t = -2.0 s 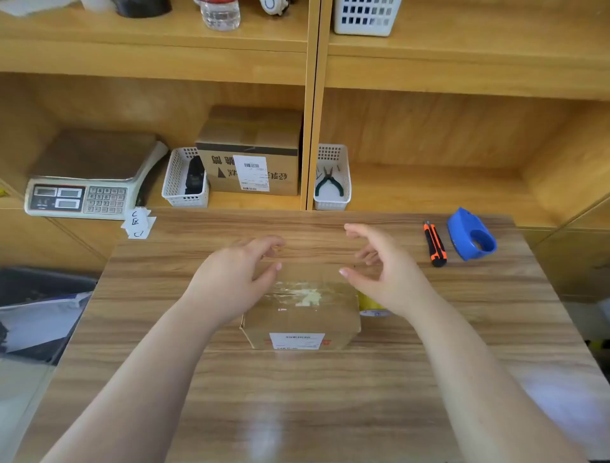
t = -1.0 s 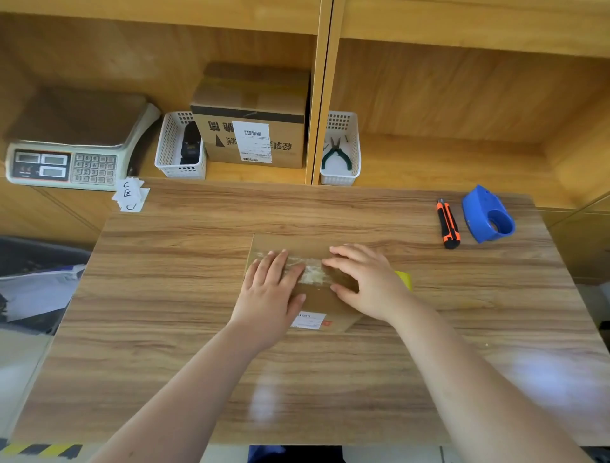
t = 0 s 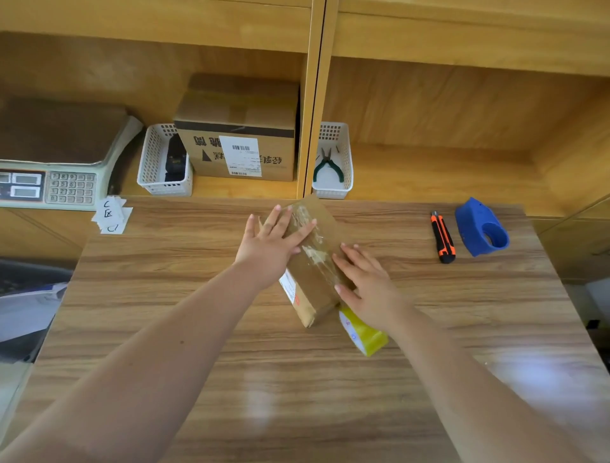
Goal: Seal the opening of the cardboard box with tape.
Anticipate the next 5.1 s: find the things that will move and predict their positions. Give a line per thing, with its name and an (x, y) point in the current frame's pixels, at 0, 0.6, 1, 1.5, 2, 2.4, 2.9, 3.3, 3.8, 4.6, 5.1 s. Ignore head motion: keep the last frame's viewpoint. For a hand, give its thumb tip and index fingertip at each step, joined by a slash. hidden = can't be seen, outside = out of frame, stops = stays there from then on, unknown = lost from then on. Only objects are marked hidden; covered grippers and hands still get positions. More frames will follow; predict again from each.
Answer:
small taped cardboard box: (310, 258) (309, 254) (312, 254) (318, 250) stops
yellow tape roll: (363, 332) (338, 333) (333, 337) (319, 336) (326, 334) (326, 334) (326, 334) (326, 334) (327, 332) (356, 316) (359, 308)
left hand: (294, 243)/(313, 217) (300, 260)/(322, 225) (324, 287)/(315, 246) (322, 280)/(319, 241) (325, 279)/(319, 241) (315, 278)/(302, 244) (320, 282)/(276, 255) (325, 310)/(289, 303) (326, 311)/(296, 303) (354, 293)/(322, 287) (356, 288)/(327, 280)
right hand: (336, 282)/(335, 252) (335, 270)/(330, 243) (322, 277)/(322, 243) (322, 275)/(327, 240) (327, 273)/(326, 241) (348, 263)/(351, 229) (378, 255)/(383, 230) (396, 252)/(402, 230) (413, 256)/(419, 236) (429, 268)/(435, 243) (434, 265)/(440, 239)

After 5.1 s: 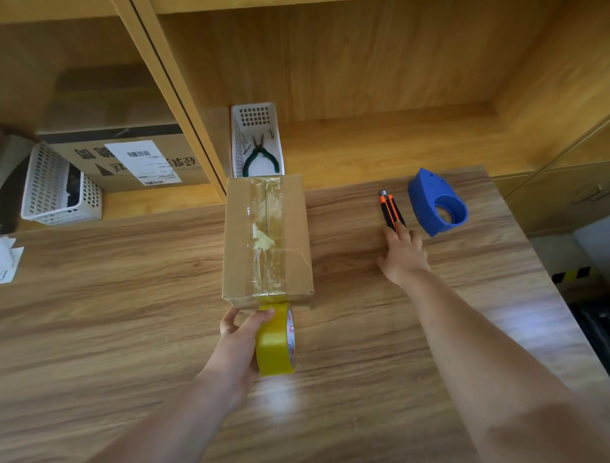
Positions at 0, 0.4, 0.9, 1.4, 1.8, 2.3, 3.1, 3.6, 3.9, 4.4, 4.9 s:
small taped cardboard box: (268, 242) (268, 242) (268, 242) (268, 242) (276, 243) (285, 250) (289, 253) (288, 256) (290, 257) (266, 267) (266, 270)
yellow tape roll: (275, 340) (281, 339) (280, 338) (280, 342) (272, 365) (268, 384) (261, 394) (257, 397) (256, 393) (244, 407) (242, 411)
orange and black utility knife: (394, 216) (391, 215) (387, 221) (372, 231) (353, 239) (353, 260) (344, 283) (330, 305) (339, 294) (306, 295) (328, 322)
left hand: (274, 312)/(249, 302) (278, 314)/(254, 300) (280, 314)/(252, 299) (289, 327)/(274, 298) (283, 341)/(264, 306) (283, 351)/(264, 318) (277, 369)/(262, 325) (274, 367)/(248, 328) (275, 366)/(242, 312) (264, 379)/(226, 326) (255, 380)/(214, 332)
right hand: (384, 257)/(388, 225) (391, 237)/(404, 221) (384, 240)/(398, 230) (371, 243)/(374, 234) (355, 262)/(353, 241) (359, 274)/(352, 261) (346, 290)/(346, 293) (327, 308)/(340, 321) (345, 299)/(340, 308) (310, 304)/(303, 303) (329, 333)/(322, 324)

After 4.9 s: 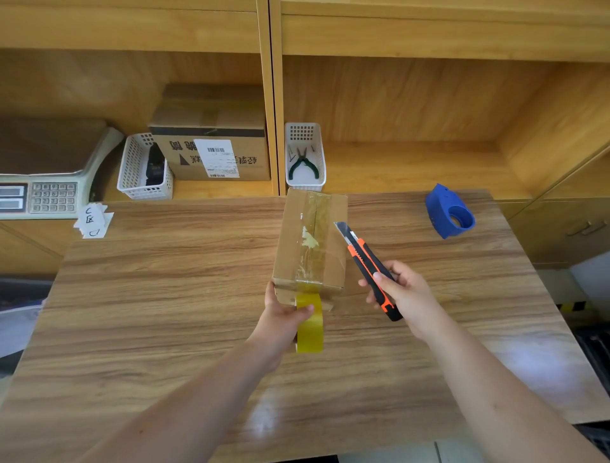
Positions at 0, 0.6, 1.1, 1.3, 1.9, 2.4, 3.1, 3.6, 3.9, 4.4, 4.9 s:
yellow tape roll: (309, 324) (304, 325) (302, 322) (303, 322) (303, 331) (306, 339) (306, 341) (306, 341) (305, 339) (303, 340) (282, 344)
orange and black utility knife: (371, 273) (349, 284) (325, 272) (327, 271) (328, 265) (341, 273) (348, 304) (342, 304) (348, 304) (350, 305) (355, 336)
left hand: (315, 309)/(280, 278) (312, 306)/(286, 279) (314, 301)/(275, 275) (316, 302)/(275, 277) (312, 325)/(272, 294) (314, 326)/(285, 307) (313, 328)/(296, 311) (312, 329)/(298, 310) (306, 351)/(298, 308) (303, 353)/(297, 308) (271, 364)/(288, 313)
right hand: (374, 276)/(369, 271) (356, 289)/(356, 289) (328, 273)/(323, 271) (330, 271)/(324, 268) (330, 266)/(326, 262) (345, 281)/(341, 276) (356, 308)/(356, 299) (350, 311)/(352, 303) (356, 310)/(360, 303) (358, 309)/(362, 301) (361, 345)/(365, 342)

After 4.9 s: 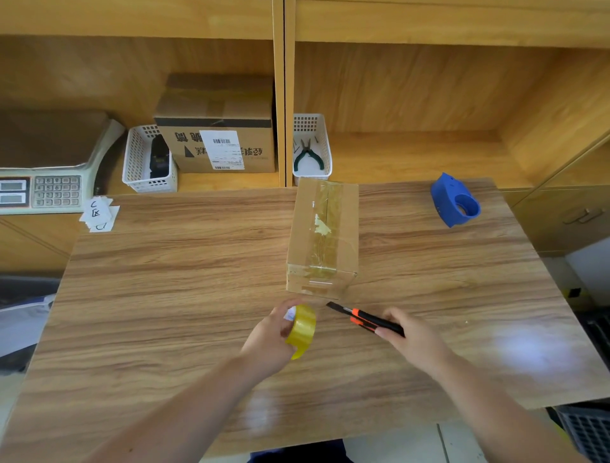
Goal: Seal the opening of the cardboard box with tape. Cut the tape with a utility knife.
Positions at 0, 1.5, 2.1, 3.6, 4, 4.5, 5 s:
yellow tape roll: (299, 331) (287, 338) stops
orange and black utility knife: (371, 322) (371, 349) stops
left hand: (289, 350)/(303, 301) (298, 303)/(283, 251) (320, 277)/(319, 249) (314, 277)/(309, 252) (304, 278)/(311, 250) (296, 278)/(312, 245) (285, 332)/(302, 304)
right hand: (376, 331)/(379, 328) (351, 299)/(363, 262) (326, 274)/(333, 255) (330, 275)/(331, 253) (340, 273)/(331, 252) (341, 280)/(330, 251) (340, 323)/(335, 302)

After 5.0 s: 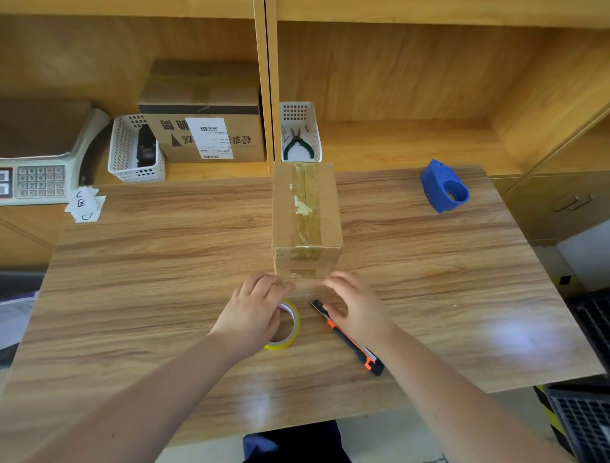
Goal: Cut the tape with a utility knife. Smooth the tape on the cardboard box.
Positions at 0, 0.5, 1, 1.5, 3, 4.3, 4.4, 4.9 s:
yellow tape roll: (277, 325) (277, 325) (277, 325) (279, 318) (298, 310) (320, 294) (320, 290) (327, 271)
left hand: (272, 316)/(289, 288) (283, 328)/(291, 297) (288, 332)/(296, 299) (299, 332)/(308, 301) (309, 324)/(298, 282) (326, 285)/(311, 256) (326, 286)/(312, 257) (325, 243)/(320, 246)
right hand: (327, 306)/(322, 286) (314, 329)/(309, 304) (303, 335)/(302, 304) (296, 337)/(295, 314) (307, 297)/(305, 297) (310, 247)/(309, 251) (312, 246)/(309, 250) (318, 224)/(302, 211)

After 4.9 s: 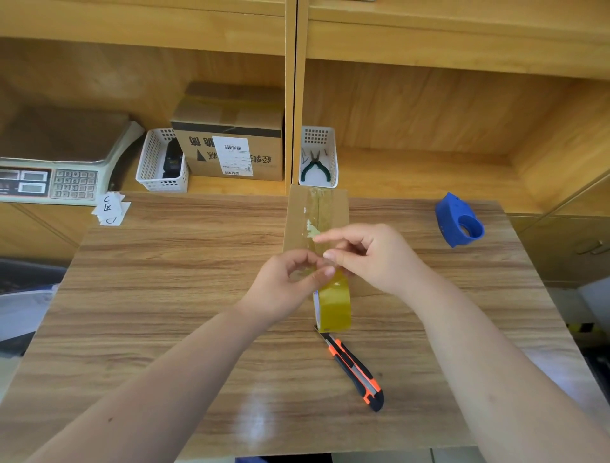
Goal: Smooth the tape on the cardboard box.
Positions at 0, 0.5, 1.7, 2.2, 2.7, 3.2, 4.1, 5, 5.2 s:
yellow tape roll: (332, 302) (328, 293) (333, 289) (333, 290) (330, 296) (325, 294) (324, 283) (317, 271) (318, 272)
left hand: (333, 273)/(327, 275) (322, 248)/(327, 269) (328, 239)/(333, 263) (327, 239)/(334, 264) (327, 242)/(333, 267) (324, 243)/(330, 266) (320, 252)/(326, 257) (323, 257)/(308, 234) (324, 256)/(317, 244)
right hand: (326, 254)/(312, 241) (334, 236)/(325, 215) (353, 253)/(350, 230) (347, 255)/(343, 226) (349, 250)/(343, 241) (337, 256)/(336, 241) (331, 253)/(330, 244) (323, 248)/(320, 248) (322, 249)/(320, 248)

